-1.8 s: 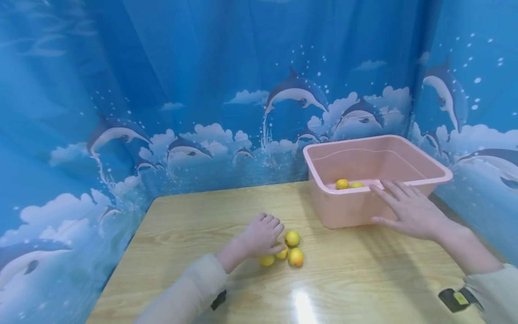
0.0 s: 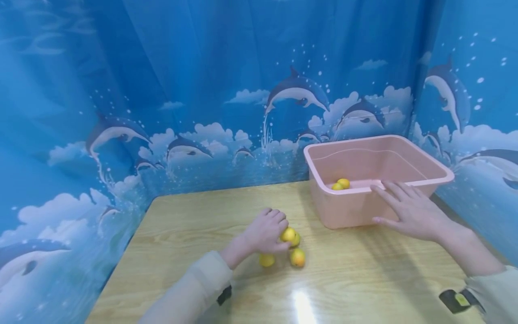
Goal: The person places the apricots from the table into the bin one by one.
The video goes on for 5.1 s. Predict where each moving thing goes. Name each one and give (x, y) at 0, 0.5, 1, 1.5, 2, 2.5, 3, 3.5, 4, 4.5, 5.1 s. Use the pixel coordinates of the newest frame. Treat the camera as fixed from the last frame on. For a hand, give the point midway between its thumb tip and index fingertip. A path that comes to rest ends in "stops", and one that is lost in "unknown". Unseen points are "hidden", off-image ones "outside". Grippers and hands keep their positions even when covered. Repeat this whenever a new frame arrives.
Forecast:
yellow apricot: (287, 235) (294, 221) (298, 201) (309, 183) (324, 173) (340, 174) hidden hidden hidden hidden hidden
left hand: (286, 237) (292, 222) (297, 203) (308, 184) (323, 175) (336, 176) (335, 175) (298, 184) (277, 215) (273, 242) (268, 259)

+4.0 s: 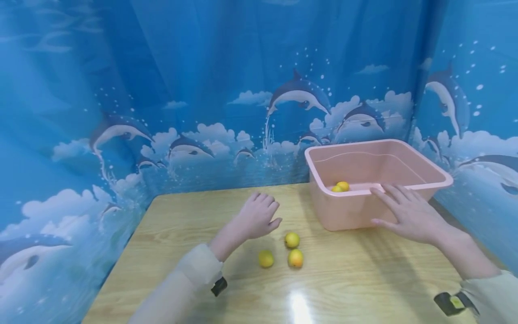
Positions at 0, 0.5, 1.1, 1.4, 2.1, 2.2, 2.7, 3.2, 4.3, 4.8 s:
greenish-yellow apricot: (266, 259) (266, 259) (266, 259) (266, 260) (269, 249) (270, 245) (276, 232) (280, 219) (305, 190) (322, 177)
left hand: (278, 215) (273, 242) (268, 259) (267, 261) (270, 250) (271, 246) (275, 233) (279, 221) (305, 189) (321, 178)

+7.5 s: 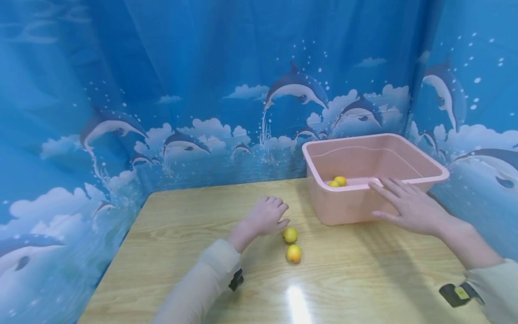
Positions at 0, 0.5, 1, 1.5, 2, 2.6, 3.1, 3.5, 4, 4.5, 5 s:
greenish-yellow apricot: (290, 235) (290, 235) (291, 235) (290, 233) (287, 224) (286, 202) (293, 186) (303, 178) (323, 170) (336, 170) hidden
left hand: (286, 215) (284, 223) (290, 231) (289, 233) (286, 226) (284, 203) (292, 188) (302, 180) (321, 174) (334, 173) (341, 174)

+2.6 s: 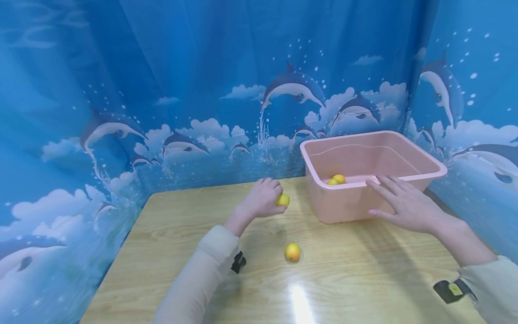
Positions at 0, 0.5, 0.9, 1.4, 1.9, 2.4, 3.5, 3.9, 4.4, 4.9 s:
greenish-yellow apricot: (282, 201) (289, 185) (299, 177) (318, 169) (332, 168) hidden hidden hidden hidden hidden
left hand: (282, 202) (290, 186) (299, 179) (318, 172) (331, 171) (338, 172) (296, 214) (294, 232) (291, 249) (292, 255)

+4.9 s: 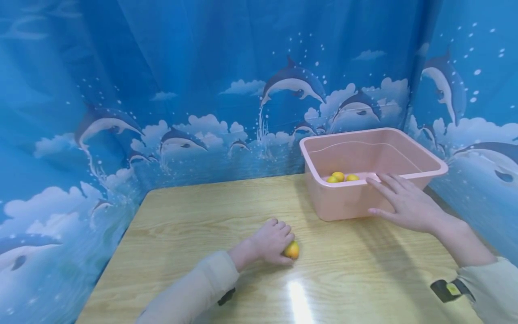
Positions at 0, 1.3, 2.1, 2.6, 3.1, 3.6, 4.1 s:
orange-blushed apricot: (291, 250) (288, 240) (283, 211) (287, 187) (299, 171) (316, 168) (330, 165)
left hand: (291, 253) (287, 241) (283, 213) (287, 190) (299, 173) (317, 169) (329, 167)

